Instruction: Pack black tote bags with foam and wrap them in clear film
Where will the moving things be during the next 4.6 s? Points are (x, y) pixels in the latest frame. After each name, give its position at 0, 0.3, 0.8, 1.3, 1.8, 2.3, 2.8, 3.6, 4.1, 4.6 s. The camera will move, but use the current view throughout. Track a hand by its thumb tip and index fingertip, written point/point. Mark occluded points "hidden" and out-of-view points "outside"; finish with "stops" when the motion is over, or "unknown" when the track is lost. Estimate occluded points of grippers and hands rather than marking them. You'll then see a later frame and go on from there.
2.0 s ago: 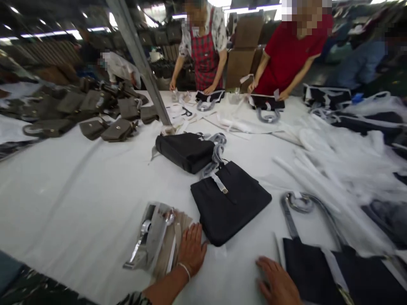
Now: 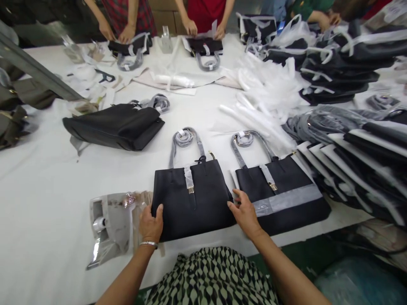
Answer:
black tote bag: (192, 198) (191, 201) (192, 200) (191, 206) (187, 208) (193, 204) (194, 206) (193, 202) (194, 210) (191, 206)
white foam wrap strip: hidden hidden hidden hidden hidden hidden hidden hidden (263, 114) (270, 97)
left hand: (160, 205)/(152, 204) (160, 205)/(153, 204) (191, 198)/(194, 183) (221, 182)/(225, 183) (216, 189)/(218, 191) (213, 186)/(220, 181) (194, 206)/(195, 193) (191, 210)/(191, 200) stops
right hand: (230, 202)/(233, 190) (222, 208)/(228, 191) (238, 234)/(233, 218) (240, 219)/(237, 208) (228, 205)/(224, 201) (230, 194)/(225, 185) (213, 173)/(215, 173) (211, 174)/(214, 173) (259, 124)/(267, 120) (274, 125)/(283, 114)

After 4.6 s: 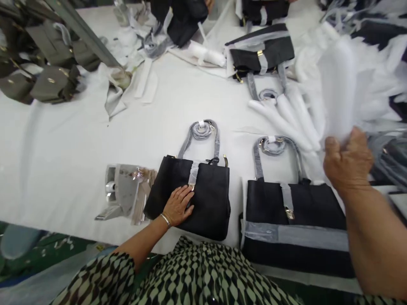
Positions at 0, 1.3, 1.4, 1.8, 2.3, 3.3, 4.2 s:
black tote bag: (192, 197) (208, 200) (206, 201) (208, 195) (196, 199) (191, 201) (165, 208)
white foam wrap strip: (339, 97) (264, 190) (258, 189) (257, 183) (257, 193) (257, 214) (227, 233)
left hand: (191, 205)/(194, 193) (210, 212)/(210, 215) (208, 216)/(210, 219) (215, 205)/(220, 204) (161, 206)/(160, 196) (164, 185)/(156, 178) unknown
right hand: (325, 141)/(348, 128) (270, 211)/(271, 195) (266, 209)/(266, 193) (265, 200)/(264, 186) unknown

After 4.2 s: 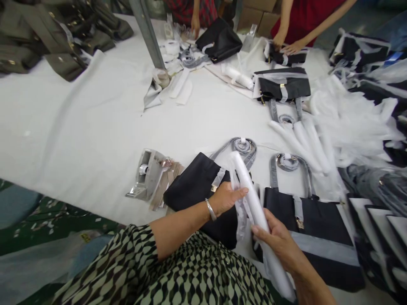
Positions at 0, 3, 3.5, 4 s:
black tote bag: (200, 195) (208, 178) (221, 199) (174, 125)
white foam wrap strip: (261, 222) hidden (285, 208) (284, 214)

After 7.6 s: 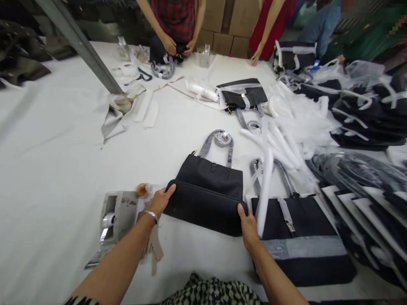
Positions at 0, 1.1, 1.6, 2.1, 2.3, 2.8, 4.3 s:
black tote bag: (207, 195) (211, 198) (204, 201) (207, 208) (207, 207) (209, 200) (211, 199)
white foam wrap strip: (265, 191) (252, 193) (234, 176) (199, 189) (203, 196) (169, 182) (166, 178)
left hand: (176, 187)/(174, 195) (200, 203)/(198, 188) (199, 211)/(195, 197) (198, 216)/(194, 200) (199, 214)/(196, 196) (200, 211)/(195, 195) (203, 203)/(197, 195)

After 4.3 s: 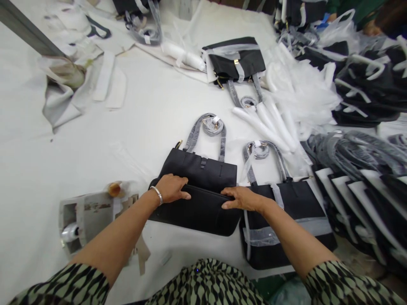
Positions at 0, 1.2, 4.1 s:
white foam wrap strip: (141, 174) (240, 191) hidden
left hand: (190, 197)/(183, 187) (182, 194)/(175, 188) unknown
right hand: (224, 206)/(222, 199) (261, 197)/(247, 191) (215, 208)/(219, 194)

